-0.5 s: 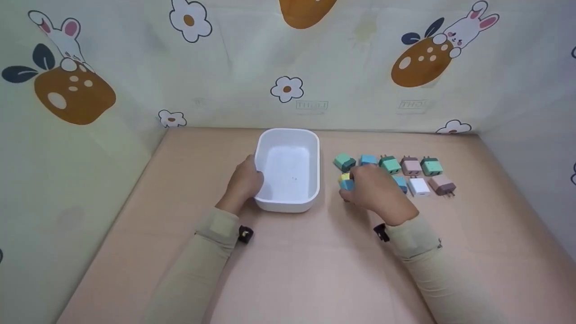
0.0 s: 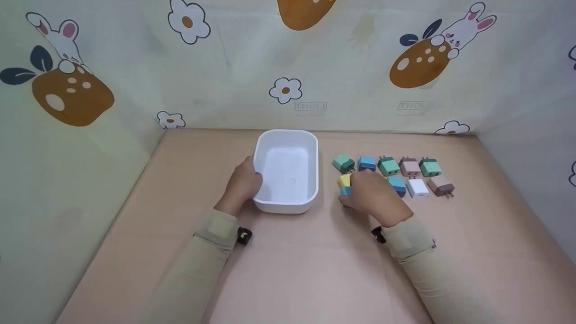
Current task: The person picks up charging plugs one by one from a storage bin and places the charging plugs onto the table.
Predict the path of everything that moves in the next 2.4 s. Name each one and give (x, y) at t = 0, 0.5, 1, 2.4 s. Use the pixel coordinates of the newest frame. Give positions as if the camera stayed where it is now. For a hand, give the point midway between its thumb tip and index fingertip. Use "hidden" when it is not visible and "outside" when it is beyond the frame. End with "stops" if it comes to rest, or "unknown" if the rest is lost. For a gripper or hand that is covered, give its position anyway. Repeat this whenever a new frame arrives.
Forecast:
two-tone blue charging plug: (347, 192) (347, 198) (347, 201) (352, 205)
right hand: (343, 197) (345, 202) (344, 204) (372, 163)

